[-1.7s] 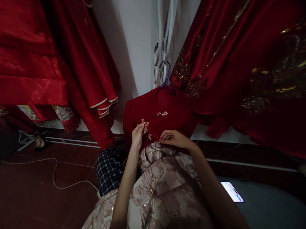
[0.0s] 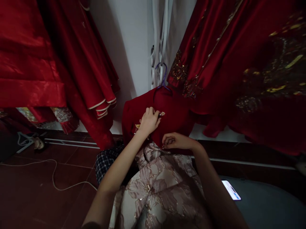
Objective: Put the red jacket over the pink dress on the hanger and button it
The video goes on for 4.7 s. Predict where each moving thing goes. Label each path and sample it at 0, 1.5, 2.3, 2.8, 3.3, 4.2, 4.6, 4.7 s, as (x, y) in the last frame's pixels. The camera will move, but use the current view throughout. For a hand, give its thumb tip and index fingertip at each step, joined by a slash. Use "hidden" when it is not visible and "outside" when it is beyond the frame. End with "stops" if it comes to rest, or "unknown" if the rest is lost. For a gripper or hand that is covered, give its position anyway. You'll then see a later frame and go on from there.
red jacket: (162, 118) (161, 106) (160, 107) (137, 135) stops
pink floral dress: (158, 184) (158, 184) (158, 184) (160, 174) (161, 175) (163, 177) stops
left hand: (162, 118)/(161, 114) (136, 108)/(131, 97) (125, 107)/(125, 105) unknown
right hand: (166, 149)/(164, 145) (173, 106)/(187, 100) (187, 100)/(191, 107) (191, 104)/(189, 105) (199, 102)/(198, 103) (213, 109)/(214, 111) (214, 105)/(215, 106) (209, 101)/(210, 102)

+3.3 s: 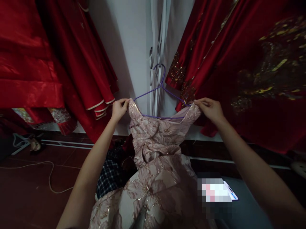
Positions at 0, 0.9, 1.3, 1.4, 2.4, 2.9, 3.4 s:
left hand: (128, 101)/(129, 101) (165, 128)/(164, 127) (164, 128)/(163, 127) (168, 128)/(166, 128) (116, 115)/(126, 118) (120, 116)/(120, 123) (120, 108)/(119, 111)
right hand: (195, 104)/(195, 104) (209, 111)/(210, 112) (210, 106)/(211, 108) (205, 103)/(206, 104) (193, 98)/(196, 99) stops

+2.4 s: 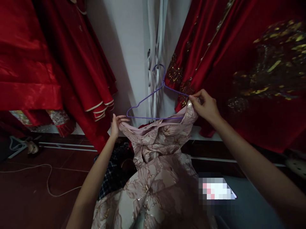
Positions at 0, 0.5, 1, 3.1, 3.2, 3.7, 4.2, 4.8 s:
red jacket: (128, 144) (128, 144) (128, 144) (117, 123) (120, 119) (133, 124) (128, 125) (129, 126)
purple hanger: (163, 85) (163, 85) (163, 85) (161, 86) (159, 85) (158, 86) (156, 85) (155, 86)
left hand: (115, 117)/(125, 119) (119, 117)/(118, 124) (119, 109)/(118, 113) (122, 96)/(120, 101) (130, 92)/(128, 97) (139, 93)/(138, 97) (137, 95)/(138, 98) (136, 97)/(137, 98)
right hand: (190, 98)/(193, 99) (189, 98)/(192, 100) (189, 99)/(192, 100) (184, 100)/(190, 103) (184, 100)/(188, 103) (163, 106)/(169, 110) (152, 112)/(146, 117) (149, 105)/(147, 115)

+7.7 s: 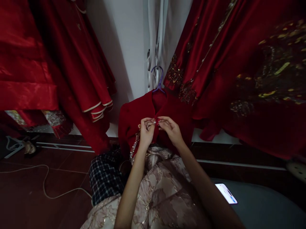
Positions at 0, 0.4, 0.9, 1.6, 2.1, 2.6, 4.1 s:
left hand: (153, 123)/(151, 121) (155, 125)/(156, 124) (158, 126)/(158, 124) (156, 127)/(156, 127) (157, 127)/(158, 125) (158, 126)/(159, 125) (170, 147)/(170, 134)
right hand: (161, 124)/(159, 119) (159, 124)/(158, 119) (160, 124)/(159, 118) (159, 126)/(157, 119) (159, 125)/(157, 118) (160, 124)/(158, 115) (179, 125)/(177, 119)

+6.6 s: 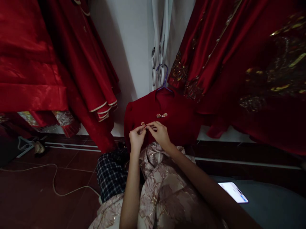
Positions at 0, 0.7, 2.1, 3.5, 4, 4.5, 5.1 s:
left hand: (146, 129)/(145, 126) (148, 146)/(148, 134) (143, 141)/(140, 128) (150, 140)/(150, 139) stops
right hand: (149, 127)/(147, 126) (162, 135)/(159, 134) (158, 144)/(158, 140) (155, 139)/(157, 137) (154, 139)/(153, 137) stops

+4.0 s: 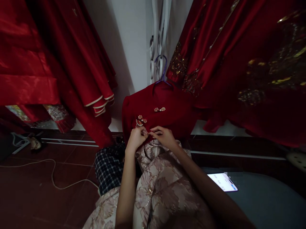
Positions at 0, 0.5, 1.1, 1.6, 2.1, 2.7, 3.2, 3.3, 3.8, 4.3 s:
left hand: (147, 135)/(148, 135) (149, 136)/(148, 134) (148, 135)/(149, 134) (147, 137)/(147, 136) (144, 138)/(145, 134) (146, 139)/(146, 136) (149, 138)/(147, 137) (149, 138)/(146, 137) (153, 139)/(152, 139) (142, 120)/(146, 119)
right hand: (152, 134)/(150, 131) (152, 134)/(150, 131) (153, 134)/(150, 131) (151, 137)/(150, 133) (162, 126)/(161, 123) (151, 140)/(152, 135) (153, 137)/(152, 136) (152, 137)/(151, 136) (150, 139)/(152, 136) (159, 143)/(160, 138)

